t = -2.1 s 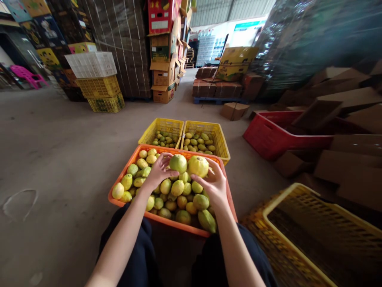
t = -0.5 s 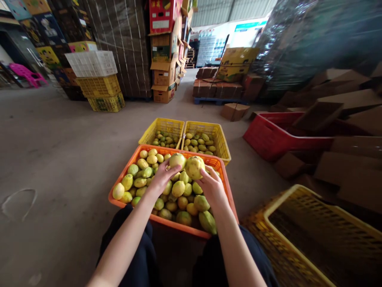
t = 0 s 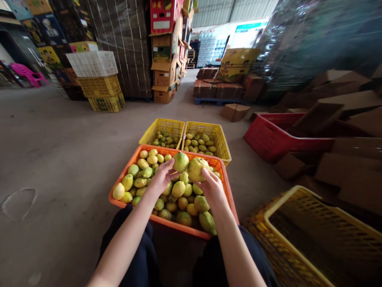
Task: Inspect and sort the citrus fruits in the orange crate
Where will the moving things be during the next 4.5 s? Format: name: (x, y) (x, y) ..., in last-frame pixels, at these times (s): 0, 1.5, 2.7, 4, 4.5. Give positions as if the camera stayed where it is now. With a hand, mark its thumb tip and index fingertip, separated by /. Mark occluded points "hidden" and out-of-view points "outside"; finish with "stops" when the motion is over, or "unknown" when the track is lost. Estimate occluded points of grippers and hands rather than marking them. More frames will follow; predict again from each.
pale green citrus fruit: (181, 162) (174, 169) (170, 167) stops
left hand: (177, 159)/(177, 160) (168, 161)/(179, 162) (164, 160)/(175, 160) stops

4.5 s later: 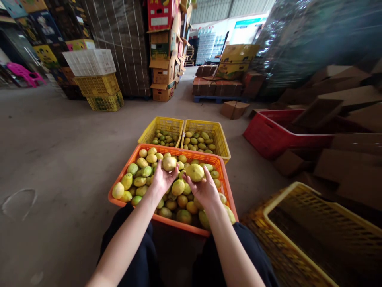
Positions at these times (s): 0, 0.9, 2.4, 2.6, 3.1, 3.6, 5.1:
pale green citrus fruit: (169, 163) (176, 162) (171, 166) (168, 169) (167, 165) (185, 212) hidden
large yellow citrus fruit: (195, 172) (198, 166) (195, 175) (200, 176) (202, 174) (221, 174) (196, 157)
left hand: (162, 159)/(173, 157) (185, 168)/(174, 155) (165, 157)/(174, 157) (165, 159)/(174, 158) (160, 159)/(164, 152) (191, 208)/(193, 204) (150, 210)/(155, 198)
right hand: (199, 165)/(192, 166) (190, 172)/(205, 163) (200, 167)/(196, 165) (203, 165)/(193, 164) (208, 165)/(198, 163) (227, 164)/(217, 162) (200, 150)/(196, 150)

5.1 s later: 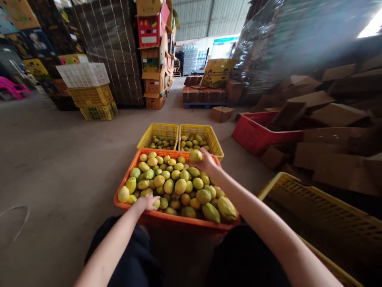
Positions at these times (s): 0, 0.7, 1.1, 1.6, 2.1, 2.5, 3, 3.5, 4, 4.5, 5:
bumpy green citrus fruit: hidden hidden (195, 180) (211, 177) (210, 175) (208, 170) (201, 169) (197, 172) (195, 171) (194, 171) (192, 168)
oval yellow citrus fruit: hidden hidden hidden (182, 183) (186, 163) (184, 168) (175, 167) (182, 173) (181, 171) (178, 171) (176, 166)
left hand: (157, 212)/(159, 200) (170, 185)/(168, 186) (168, 187)/(168, 187) (191, 189)/(187, 183) (181, 159)/(187, 161) (177, 160)/(189, 164) (168, 156)/(177, 158) (174, 163)/(184, 166) (174, 161)/(182, 163) (172, 160)/(178, 161) (170, 161)/(177, 158)
right hand: (199, 149)/(195, 150) (187, 179)/(184, 180) (193, 170)/(193, 173) (212, 170)/(209, 170) (211, 169)/(212, 168) (209, 161)/(208, 165) (201, 159)/(199, 163) (199, 159)/(196, 165) (198, 160)/(195, 165) (198, 159)/(193, 165) (194, 161)/(192, 162)

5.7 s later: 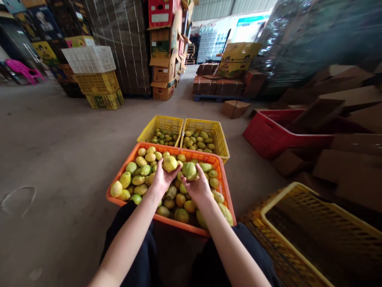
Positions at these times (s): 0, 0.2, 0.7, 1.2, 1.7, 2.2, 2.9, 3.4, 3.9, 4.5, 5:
bumpy green citrus fruit: (189, 170) (191, 169) (193, 166) (192, 167) (191, 167) (192, 167) (173, 163) (172, 165) stops
oval yellow citrus fruit: (169, 163) (168, 162) (173, 163) (173, 164) (173, 165) (166, 166) (170, 178) (165, 181) (189, 167) (189, 168) (189, 173)
left hand: (163, 157)/(171, 157) (167, 154)/(166, 154) (183, 171)/(173, 155) (183, 172)/(173, 156) (181, 171)/(173, 155) (159, 153)/(167, 156) (167, 162)/(172, 164) unknown
right hand: (192, 162)/(190, 164) (192, 162)/(194, 165) (184, 168)/(196, 160) (182, 173)/(194, 160) (181, 171)/(192, 160) (192, 163)/(194, 163) (170, 178)/(171, 163) (160, 188)/(164, 167) (184, 170)/(192, 157) (184, 172)/(189, 158) (184, 164)/(188, 170)

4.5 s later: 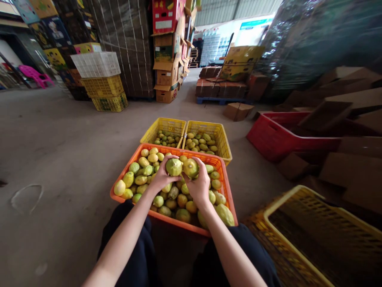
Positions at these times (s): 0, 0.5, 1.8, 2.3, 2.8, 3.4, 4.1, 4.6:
bumpy green citrus fruit: (174, 167) (176, 167) (168, 164) (167, 167) (166, 167) (165, 168) (165, 165) (168, 161)
oval yellow citrus fruit: (190, 167) (190, 172) (190, 171) (190, 176) (195, 176) (194, 176) (191, 173) (193, 168)
left hand: (177, 171)/(167, 153) (173, 158)/(176, 161) (164, 156)/(168, 154) (163, 157)/(168, 155) (163, 162)/(171, 158) (161, 161)/(165, 157) (160, 161)/(168, 160) (173, 163)/(162, 152)
right hand: (185, 171)/(190, 158) (186, 164)/(190, 170) (192, 161)/(190, 162) (194, 165)/(190, 166) (198, 168)/(195, 167) (197, 165)/(194, 167) (194, 165)/(192, 167) (190, 165)/(199, 161)

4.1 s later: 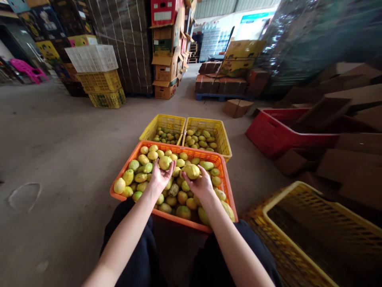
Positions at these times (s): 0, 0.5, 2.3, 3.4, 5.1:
bumpy green citrus fruit: (165, 163) (169, 158) (179, 185) hidden hidden
oval yellow citrus fruit: (192, 171) (195, 166) (212, 164) (182, 197) hidden
left hand: (160, 159)/(168, 157) (174, 160)/(162, 150) (185, 180)/(186, 181) (160, 196)/(158, 192) (150, 193)/(147, 191)
right hand: (195, 163)/(193, 164) (191, 163)/(200, 159) (219, 157)/(213, 150) (179, 184)/(181, 184) (193, 160)/(197, 155)

